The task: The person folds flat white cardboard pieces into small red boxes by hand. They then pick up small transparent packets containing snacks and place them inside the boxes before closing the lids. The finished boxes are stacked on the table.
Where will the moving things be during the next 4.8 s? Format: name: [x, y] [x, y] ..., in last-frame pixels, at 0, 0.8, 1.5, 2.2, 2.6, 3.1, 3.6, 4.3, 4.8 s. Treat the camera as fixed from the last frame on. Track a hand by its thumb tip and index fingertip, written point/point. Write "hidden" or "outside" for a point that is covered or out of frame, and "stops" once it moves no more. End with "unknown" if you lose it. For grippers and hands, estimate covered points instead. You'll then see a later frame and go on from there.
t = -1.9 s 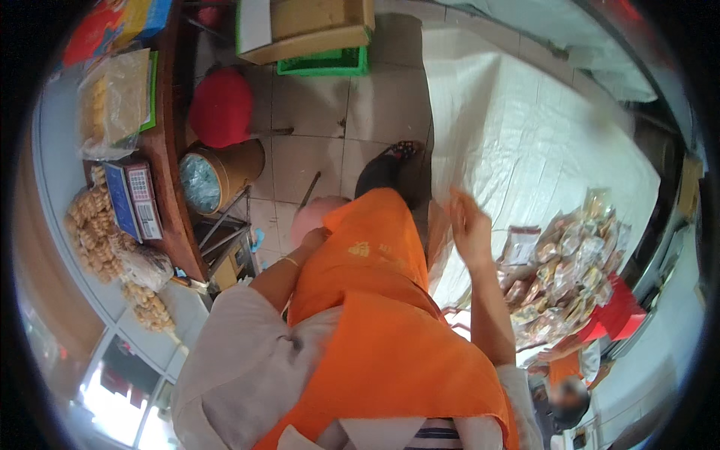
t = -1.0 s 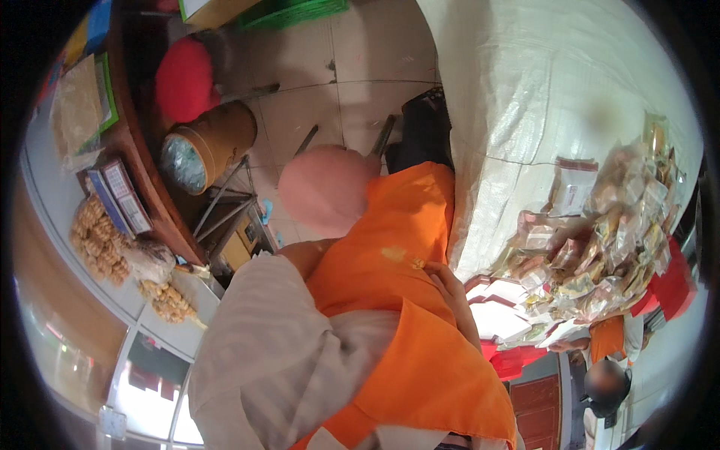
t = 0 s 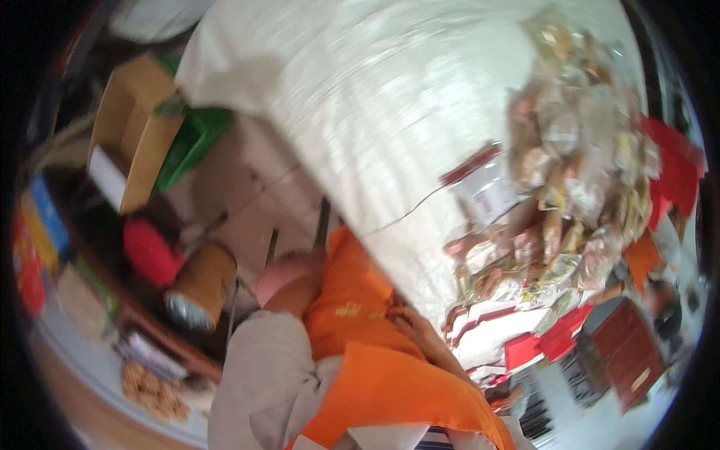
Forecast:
left hand: [327, 258]/[326, 251] [264, 181]/[265, 171] [477, 264]/[497, 287] [379, 256]/[401, 263] [353, 237]/[371, 243] [378, 269]/[399, 271] [379, 267]/[408, 270] [404, 255]/[437, 264] [385, 263]/[416, 265]
right hand: [396, 319]/[389, 312] [392, 307]/[388, 288] [373, 301]/[374, 295] [379, 263]/[368, 259] [379, 264]/[367, 261] [381, 270]/[371, 267] [387, 273]/[379, 271] [417, 347]/[409, 349] [443, 337]/[440, 336]

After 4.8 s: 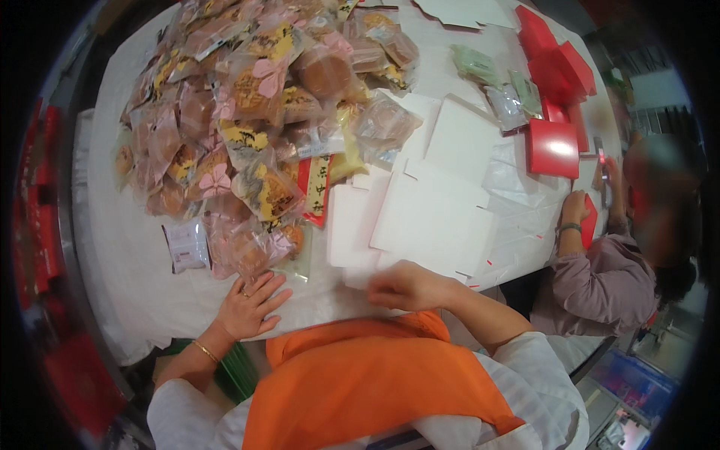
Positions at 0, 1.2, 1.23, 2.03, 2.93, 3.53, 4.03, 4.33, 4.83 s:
red and white folding cardboard box: [439, 197] [439, 197] [439, 197] [439, 197] [439, 197] [473, 167] [478, 172] [490, 174] [352, 260]
clear packet with brown pastry: [385, 121] [385, 121] [385, 121] [419, 105] [381, 93] [381, 93] [381, 93] [381, 93] hidden
left hand: [275, 318]/[286, 293] [316, 289]/[324, 269] [332, 282]/[334, 254] [429, 150]/[443, 130] [374, 237]/[379, 224] [379, 251]/[386, 242] [373, 260]/[381, 252] [374, 267]/[375, 236] [306, 278]/[295, 238]
right hand: [375, 300]/[379, 299] [407, 263]/[416, 226] [409, 262]/[418, 225] [442, 242]/[447, 207] [415, 206]/[443, 201] [431, 194]/[441, 201] [426, 185]/[435, 195] [437, 218]/[446, 223] [447, 254]/[451, 234]

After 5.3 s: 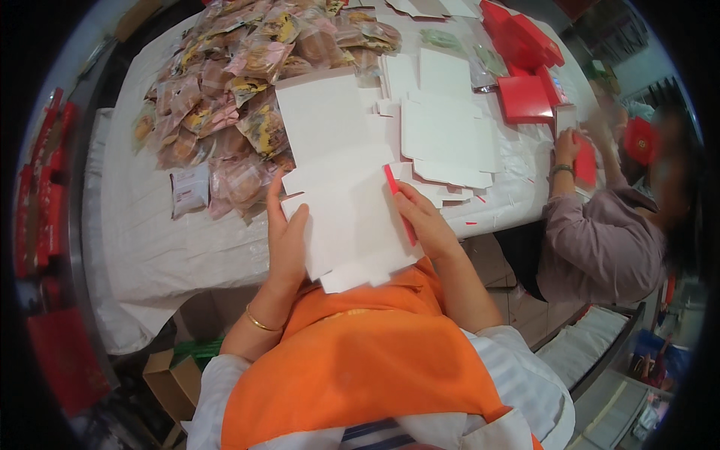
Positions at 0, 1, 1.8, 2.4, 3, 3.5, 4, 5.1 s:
red and white folding cardboard box: [343, 191] [344, 170] [332, 220] [358, 254] [342, 255] [329, 271] stops
left hand: [304, 207]/[284, 171] [245, 183]/[273, 154] [267, 208]/[269, 202] [322, 277]/[315, 217] [331, 261]/[323, 235] [323, 279]/[317, 259] [328, 292]/[314, 270] [328, 288]/[315, 266]
right hand: [397, 195]/[385, 186] [405, 176]/[398, 166] [433, 195]/[433, 191] [393, 197]/[377, 192] [312, 204]/[305, 206] [338, 236]/[319, 232] [349, 254]/[337, 246] [351, 251]/[343, 248]

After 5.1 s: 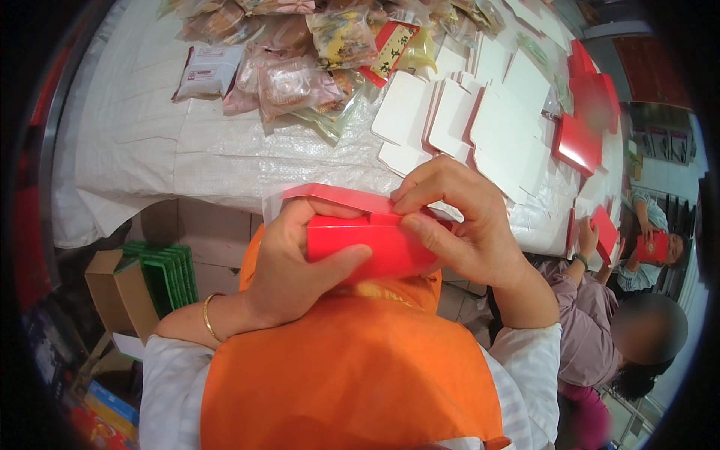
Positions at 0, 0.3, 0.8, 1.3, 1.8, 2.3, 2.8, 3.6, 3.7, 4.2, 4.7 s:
red and white folding cardboard box: [369, 236] [371, 235] [373, 237] [377, 240] [377, 247] [373, 239] [368, 242] [386, 172] [397, 182] [399, 218] [393, 222]
left hand: [364, 252]/[351, 219] [364, 253]/[354, 219] [363, 247]/[359, 207] [367, 251]/[363, 208] [368, 269]/[374, 233] [370, 259]/[375, 234] [369, 249]/[374, 221] [353, 167]/[316, 89] [365, 176]/[330, 98] [370, 202]/[358, 136] [346, 181]/[353, 172]
right hand: [413, 221]/[406, 215] [416, 228]/[413, 221] [422, 241]/[405, 228] [423, 258]/[407, 242] [429, 267]/[394, 230] [423, 252]/[385, 220] [421, 270]/[380, 228] [445, 180]/[457, 121] [452, 181]/[456, 130] [449, 181]/[423, 167] [450, 179]/[427, 167]

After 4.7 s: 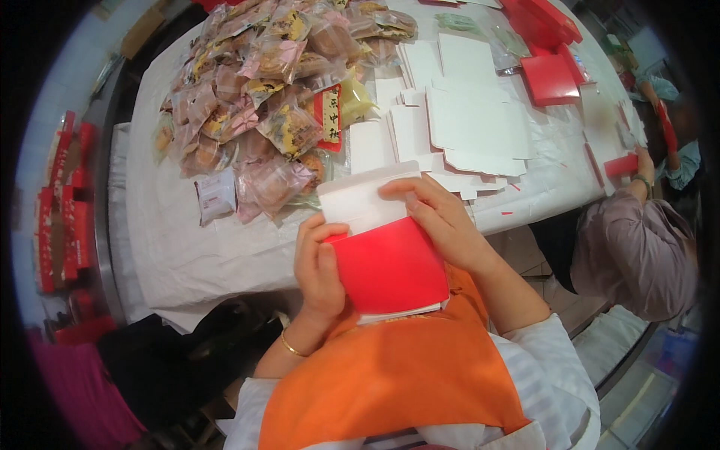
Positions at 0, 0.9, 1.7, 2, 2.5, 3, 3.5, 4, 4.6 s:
red and white folding cardboard box: [385, 256] [389, 260] [391, 266] [396, 267] [402, 141] [371, 244] [404, 263] [404, 262] [397, 258]
left hand: [330, 242]/[339, 231] [338, 236]/[344, 217] [348, 251]/[363, 233] [373, 257]/[383, 234] [334, 226]/[312, 192] [356, 256]/[302, 209] [389, 287]/[354, 239] [371, 281]/[368, 254] [343, 260]/[356, 258]
right hand: [415, 199]/[396, 198] [427, 209]/[411, 202] [433, 231]/[405, 225] [434, 247]/[406, 232] [450, 163]/[436, 141] [416, 221]/[414, 176] [428, 222]/[419, 191] [423, 193]/[413, 183] [443, 224]/[436, 234]

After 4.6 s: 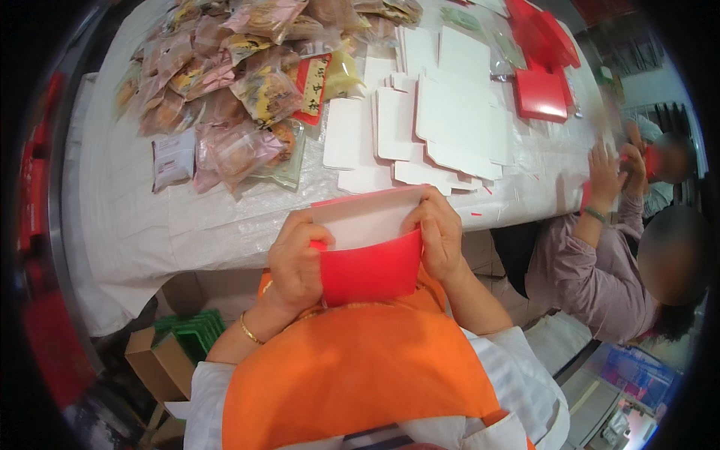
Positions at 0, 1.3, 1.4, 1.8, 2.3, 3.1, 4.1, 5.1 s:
red and white folding cardboard box: [369, 250] [346, 241] [352, 243] [358, 260] [363, 255] [364, 259] [368, 264] [345, 236]
yellow snack packet with red label: [312, 88] [362, 115] [350, 167] [336, 232] [350, 234] [350, 250] hidden hidden
left hand: [315, 249]/[324, 245] [305, 232]/[300, 239] [310, 235]/[303, 239] [337, 256]/[314, 233] [341, 257]/[315, 236] [311, 245]/[312, 231] [324, 248]/[341, 230] [313, 220]/[301, 198]
right hand: [421, 219]/[410, 228] [402, 137]/[435, 65] [403, 176]/[426, 112] [393, 218]/[380, 210] [400, 223]/[404, 217] [426, 221]/[400, 211] [427, 241]/[398, 229] [367, 225]/[390, 170]

